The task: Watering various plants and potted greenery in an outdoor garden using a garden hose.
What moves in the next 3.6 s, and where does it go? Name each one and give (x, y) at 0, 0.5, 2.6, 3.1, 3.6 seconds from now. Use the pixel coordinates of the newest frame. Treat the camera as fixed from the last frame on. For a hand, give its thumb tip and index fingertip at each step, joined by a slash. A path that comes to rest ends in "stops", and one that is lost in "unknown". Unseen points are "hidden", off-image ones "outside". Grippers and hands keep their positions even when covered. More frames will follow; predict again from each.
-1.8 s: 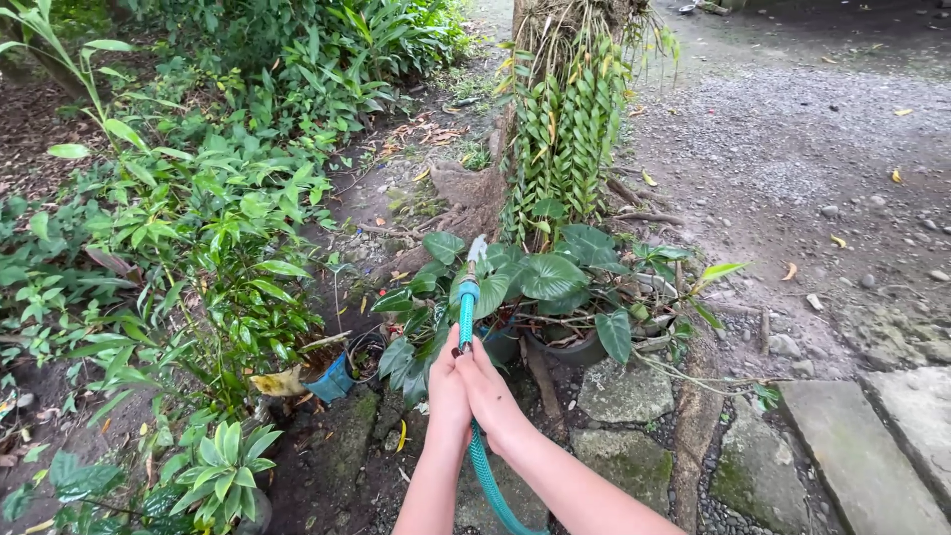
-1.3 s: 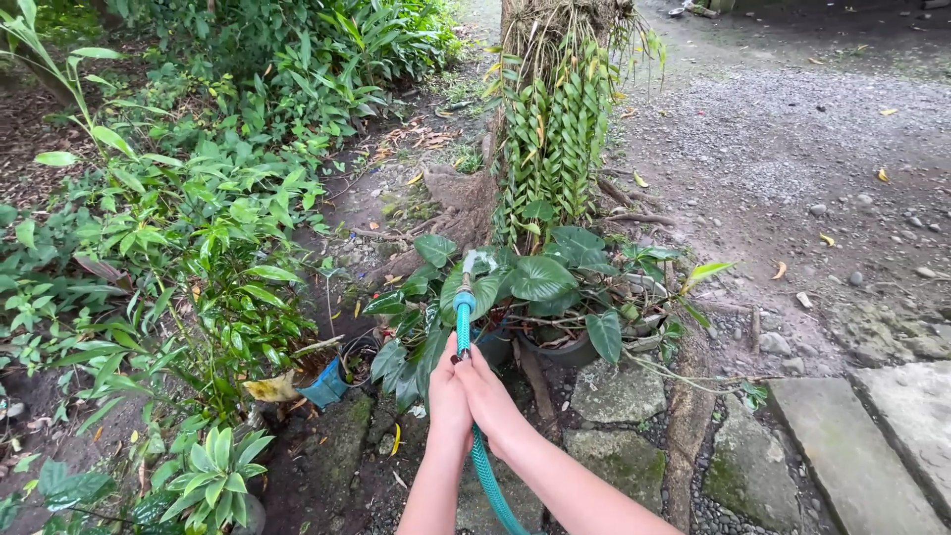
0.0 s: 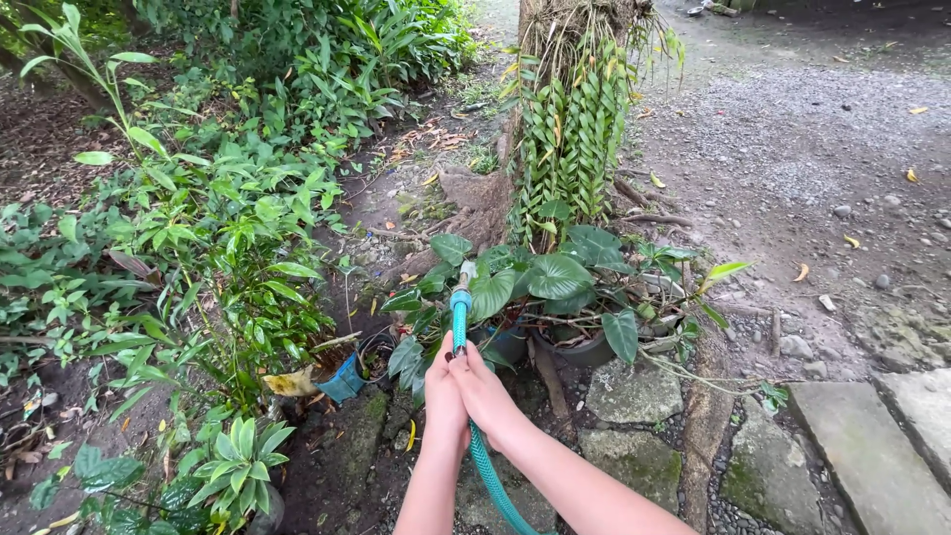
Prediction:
teal garden hose: (477, 447) (555, 400) (683, 206) (745, 142) (735, 225)
left hand: (474, 362)/(461, 338) (533, 329)/(513, 310) (652, 191)/(625, 196) (729, 123)/(696, 140) (726, 178)/(699, 177)
right hand: (453, 356)/(466, 340) (521, 321)/(518, 308) unknown

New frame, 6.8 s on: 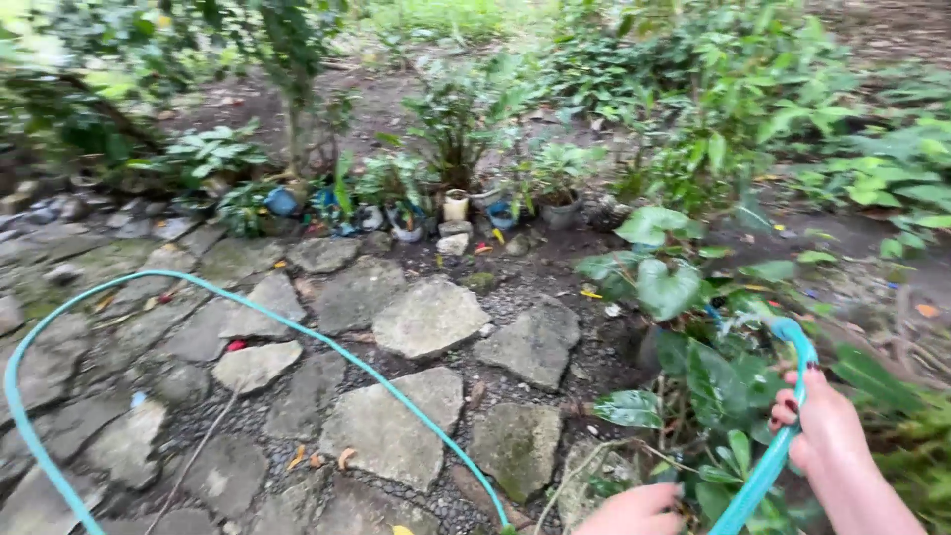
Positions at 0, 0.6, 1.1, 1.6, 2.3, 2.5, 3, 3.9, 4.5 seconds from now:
teal garden hose: (764, 476) (636, 493) (647, 416) (700, 388) (660, 378) (674, 382) (678, 408) outside outside
left hand: (683, 527)/(692, 532) (709, 395)/(709, 410) (720, 308)/(723, 333) (764, 261)/(775, 284) (740, 249)/(745, 265) (761, 249)/(766, 278) (785, 275)/(784, 304) (686, 422)/(674, 464) outside
right hand: (815, 370)/(788, 376) (696, 392)/(686, 390) (742, 313)/(718, 332) (764, 245)/(756, 274) (736, 232)/(719, 249) (757, 234)/(750, 268) (778, 256)/(768, 296) (678, 407)/(668, 448) outside

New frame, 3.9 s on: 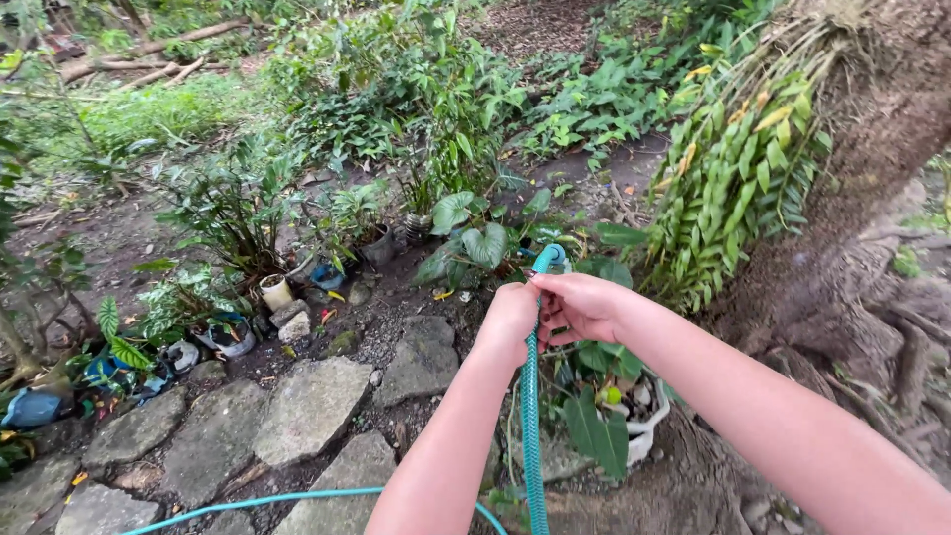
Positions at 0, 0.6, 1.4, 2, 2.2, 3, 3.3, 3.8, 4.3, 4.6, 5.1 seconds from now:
teal garden hose: (529, 401) (575, 483) outside outside outside outside outside outside outside outside outside
left hand: (537, 278)/(546, 305) (593, 336)/(601, 367) (730, 433)/(753, 466) (720, 449)/(745, 481) (698, 454)/(720, 483) (708, 471)/(731, 494) (730, 467)/(752, 485) (732, 427)/(757, 443) (671, 427)/(697, 439) (635, 443)/(665, 454) (586, 496)/(621, 511)
right hand: (529, 278)/(539, 304) (574, 337)/(589, 369) (722, 439)/(746, 476) (729, 469)/(763, 514) (708, 480)/(744, 527) (717, 515)/outside (749, 499)/(777, 534) (774, 468)/(778, 479) (689, 454)/(689, 453) (652, 470)/(656, 471) (589, 519)/(606, 526)

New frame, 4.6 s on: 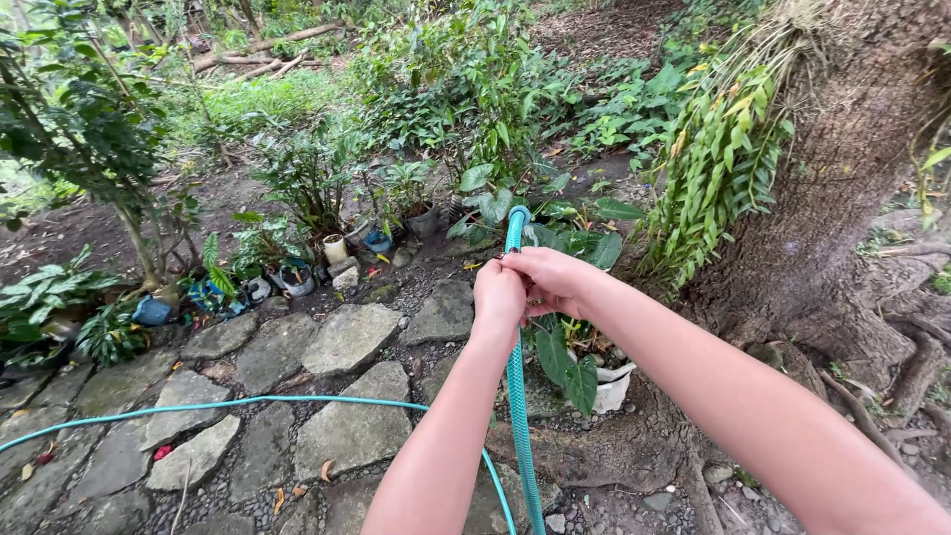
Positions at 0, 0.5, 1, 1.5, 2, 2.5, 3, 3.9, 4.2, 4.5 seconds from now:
teal garden hose: (516, 377) (478, 405) (428, 451) outside outside (441, 414) (518, 285) (552, 223) (549, 226) (524, 243)
left hand: (507, 265)/(526, 276) (473, 292)/(493, 305) (429, 336)/(449, 348) (400, 408)/(417, 416) (410, 425)/(428, 438) (455, 306)/(473, 317) (516, 194)/(529, 208) (560, 120)/(572, 137) (560, 124)/(571, 141) (534, 139)/(547, 158)
right hand: (493, 256)/(507, 270) (461, 286)/(475, 299) (413, 328)/(425, 342) (371, 400)/(385, 415) (379, 424)/(394, 442) (436, 301)/(453, 314) (504, 181)/(519, 197) (554, 106)/(564, 128) (555, 111)/(563, 130) (526, 130)/(536, 148)

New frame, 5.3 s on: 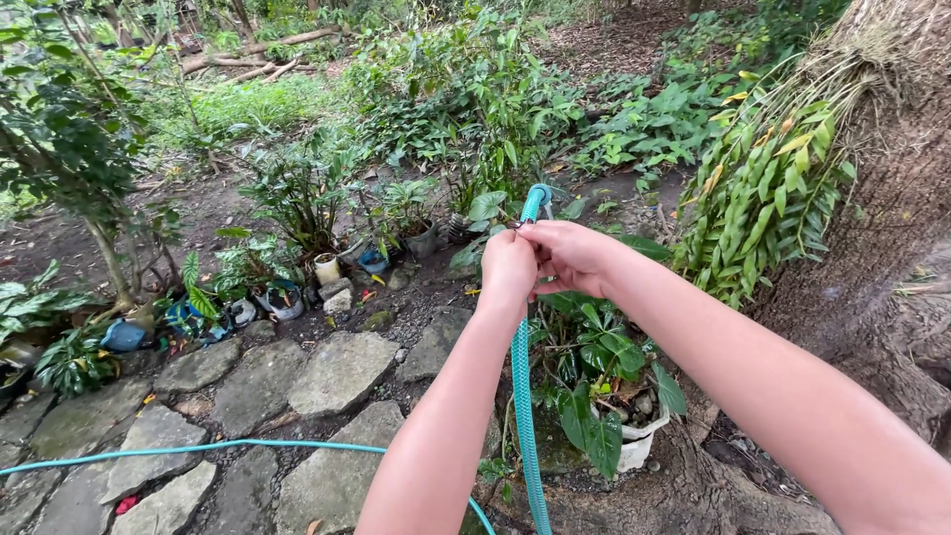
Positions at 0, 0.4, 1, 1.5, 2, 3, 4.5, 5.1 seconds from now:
teal garden hose: (520, 357) (525, 358) (527, 368) (540, 368) (553, 353) (512, 267) (538, 297) (632, 267)
left hand: (523, 233)/(540, 249) (526, 238)/(542, 253) (523, 250)/(542, 262) (536, 257)/(555, 263) (548, 247)/(567, 251) (516, 179)/(532, 187) (550, 215)/(567, 224) (663, 170)/(678, 186)
right hand: (513, 224)/(526, 244) (520, 226)/(528, 243) (516, 236)/(524, 254) (525, 238)/(534, 256) (542, 228)/(549, 245) (502, 173)/(510, 188) (537, 206)/(549, 219) (658, 165)/(658, 174)

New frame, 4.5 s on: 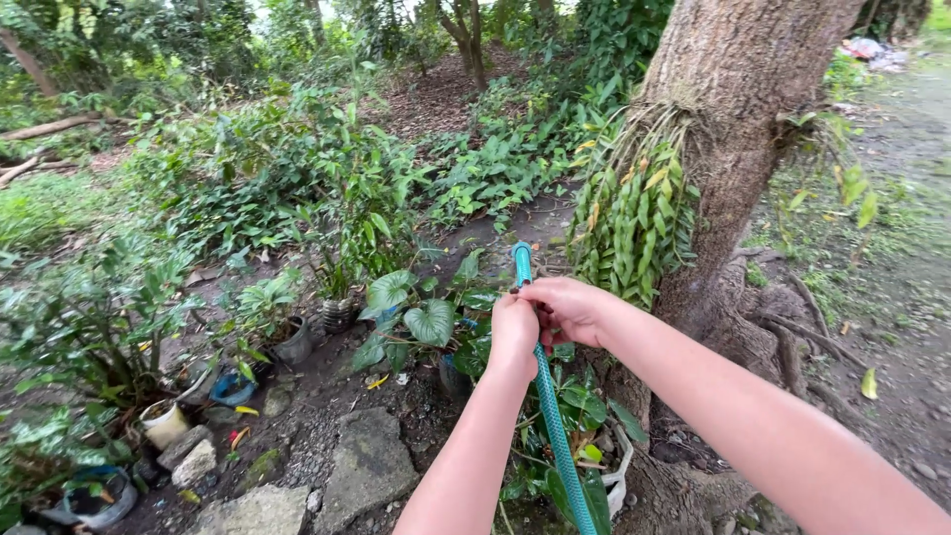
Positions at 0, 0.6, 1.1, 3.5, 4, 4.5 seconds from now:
teal garden hose: (547, 398) (639, 335) (698, 212) (595, 216) (551, 236) (563, 212)
left hand: (524, 300)/(546, 305) (627, 229)/(646, 242) (717, 91)/(725, 99) unknown
right hand: (511, 294)/(526, 305) (635, 227)/(634, 236) (693, 208)/(672, 215) (664, 75)/(660, 81) (620, 125)/(622, 130) (639, 116)/(636, 115)

